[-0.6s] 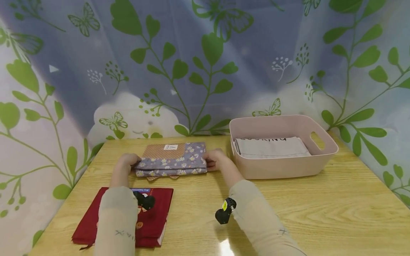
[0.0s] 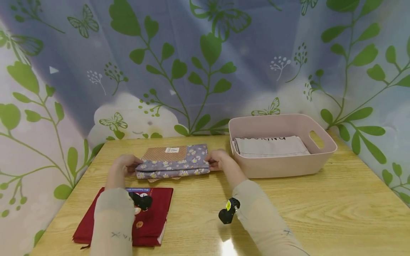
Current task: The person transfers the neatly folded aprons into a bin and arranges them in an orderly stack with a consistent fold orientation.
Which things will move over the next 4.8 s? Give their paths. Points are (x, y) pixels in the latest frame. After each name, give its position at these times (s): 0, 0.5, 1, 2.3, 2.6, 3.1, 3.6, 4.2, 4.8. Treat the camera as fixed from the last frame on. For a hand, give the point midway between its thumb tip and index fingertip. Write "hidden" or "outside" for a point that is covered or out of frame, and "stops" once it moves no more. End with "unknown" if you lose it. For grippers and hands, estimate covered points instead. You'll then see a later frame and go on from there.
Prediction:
folded purple floral apron: (173, 161) (171, 156) (165, 152) (180, 141) (187, 139) (204, 135) (218, 135) (226, 135) (241, 135)
left hand: (148, 161) (143, 156) (137, 153) (145, 143) (151, 140) (166, 135) (178, 132) (187, 131) (202, 127)
right hand: (206, 158) (204, 155) (200, 149) (217, 133) (225, 130) (243, 129) (256, 128) (264, 129) (277, 128)

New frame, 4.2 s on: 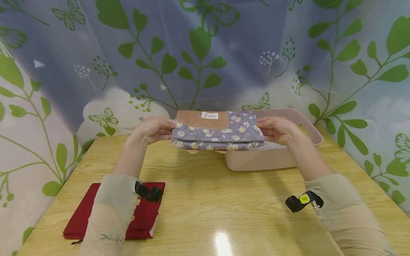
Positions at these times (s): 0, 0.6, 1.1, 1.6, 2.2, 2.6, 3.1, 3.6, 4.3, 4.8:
folded purple floral apron: (217, 130) (232, 129) (247, 128) (255, 127) (265, 127) (270, 128) (271, 129) (271, 128) (261, 139) (261, 139)
left hand: (178, 126) (193, 122) (208, 122) (217, 122) (227, 122) (231, 124) (233, 123) (233, 123) (225, 123) (216, 125)
right hand: (254, 123) (265, 122) (278, 121) unknown

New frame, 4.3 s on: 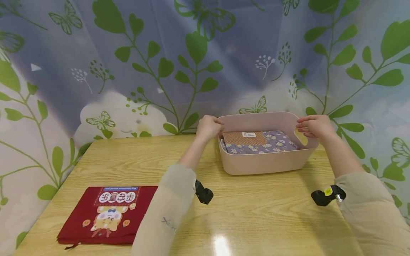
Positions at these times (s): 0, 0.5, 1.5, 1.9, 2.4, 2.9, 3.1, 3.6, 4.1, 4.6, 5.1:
left hand: (222, 126) (213, 128) (189, 150) (177, 152) (165, 159) (152, 163) (147, 166) (134, 169) (119, 173) (103, 181) (90, 188)
right hand: (290, 123) (286, 124) (257, 141) (243, 145) (227, 153) (211, 161) (207, 164) (193, 168) (180, 180) (170, 190) (164, 190)

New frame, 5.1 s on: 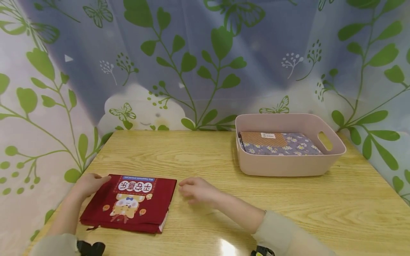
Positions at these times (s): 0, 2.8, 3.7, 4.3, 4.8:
folded red cartoon apron: (129, 202) (132, 199) (151, 186) (157, 183) (165, 178)
left hand: (111, 176) (109, 185) (121, 176) (127, 173) (133, 170)
right hand: (181, 184) (172, 187) (193, 173) (199, 170) (206, 163)

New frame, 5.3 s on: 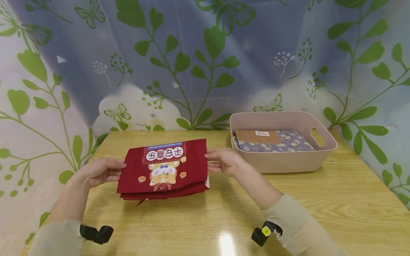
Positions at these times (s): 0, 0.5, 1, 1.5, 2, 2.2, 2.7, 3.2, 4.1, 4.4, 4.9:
folded red cartoon apron: (165, 169) (170, 167) (180, 164) (186, 160) (195, 152) (200, 150) (211, 145) (220, 143) (238, 136) (245, 136) (254, 132)
left hand: (132, 163) (137, 162) (146, 158) (152, 155) (160, 145) (165, 142) (176, 136) (184, 132) (201, 126) (207, 124) (215, 120)
right hand: (206, 152) (211, 150) (219, 148) (226, 145) (235, 139) (240, 138) (250, 134) (258, 131) (276, 128) (280, 126) (287, 123)

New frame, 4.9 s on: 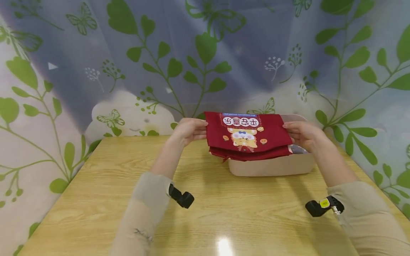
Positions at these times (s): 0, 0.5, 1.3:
folded red cartoon apron: (247, 135) (253, 135) (267, 133)
left hand: (208, 124) (215, 123) (229, 122)

